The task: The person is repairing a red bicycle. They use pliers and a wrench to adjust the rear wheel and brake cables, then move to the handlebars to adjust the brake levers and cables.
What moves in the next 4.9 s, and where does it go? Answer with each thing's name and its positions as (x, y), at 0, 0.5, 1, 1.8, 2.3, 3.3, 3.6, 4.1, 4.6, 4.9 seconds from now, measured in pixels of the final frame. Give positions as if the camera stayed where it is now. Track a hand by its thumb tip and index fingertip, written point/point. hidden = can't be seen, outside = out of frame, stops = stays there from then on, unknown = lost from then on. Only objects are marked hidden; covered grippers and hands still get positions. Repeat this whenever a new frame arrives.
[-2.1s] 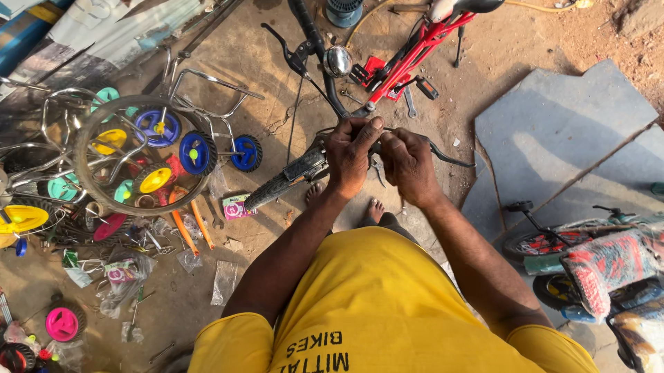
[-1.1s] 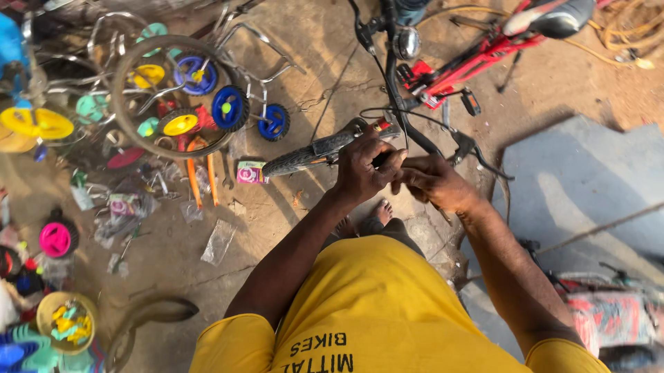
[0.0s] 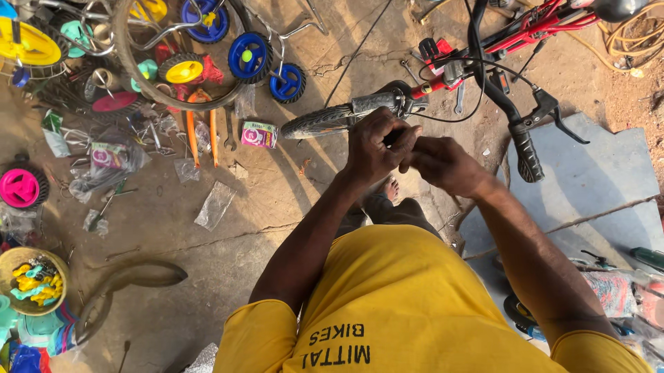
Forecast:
left hand: (417, 132)/(406, 133) (424, 129)/(413, 130) (369, 96)/(369, 98) (419, 102)/(416, 113) (487, 136)/(490, 125) (503, 130)/(505, 127) (511, 134)/(508, 127) (527, 143)/(517, 126) (511, 136)/(507, 127) (504, 130)/(504, 129)
right hand: (407, 160)/(403, 160) (422, 153)/(417, 163) (418, 149)/(418, 148) (557, 157)/(560, 152) (549, 119)/(542, 116) (534, 117)/(529, 117) stops

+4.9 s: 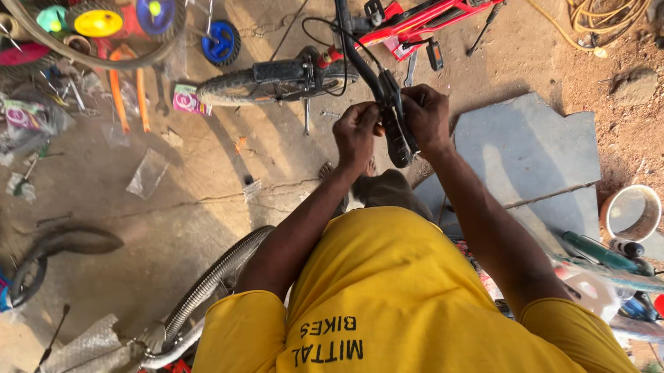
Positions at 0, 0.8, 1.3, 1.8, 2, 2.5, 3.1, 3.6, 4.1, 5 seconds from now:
black brake lever: (391, 91) (399, 91) (400, 84) (398, 89) (398, 90) (398, 88) (398, 89) (397, 90) (397, 88) (371, 101)
left hand: (373, 108)/(377, 107) (378, 104)/(394, 97) (384, 95)/(378, 97) (380, 99)/(379, 99) (379, 105)/(381, 101) (380, 110)/(383, 99) (385, 109)/(381, 104) (388, 116)/(383, 106) (397, 115)/(387, 102) (396, 108)/(376, 107)
right hand: (400, 95)/(401, 94) (401, 92)/(402, 98) (410, 77)/(404, 81) (405, 80)/(401, 82) (404, 82)/(400, 84) (405, 82)/(400, 83) (404, 85)/(400, 87) (404, 86)/(401, 88) (405, 84)/(401, 87) (379, 77)/(377, 76)

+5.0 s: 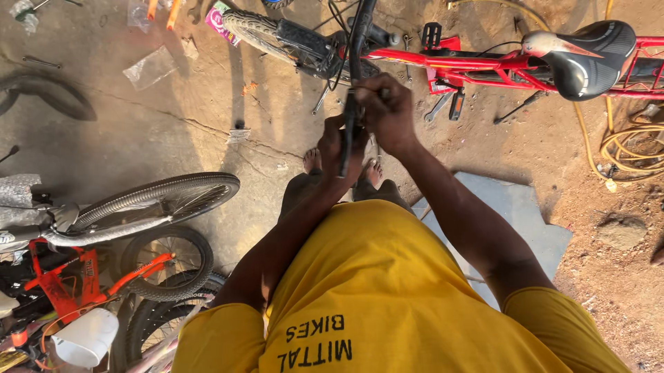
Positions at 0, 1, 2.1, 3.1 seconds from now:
black brake lever: (351, 112) (330, 115) stops
thin metal hex key: hidden hidden (374, 184) (366, 129)
left hand: (364, 130)/(347, 120) (350, 143)/(350, 123) (348, 111)/(351, 126) (350, 116)/(350, 127)
right hand: (360, 93)/(359, 91) (360, 126)/(355, 121) (405, 143)/(406, 131) (370, 136)/(376, 131)

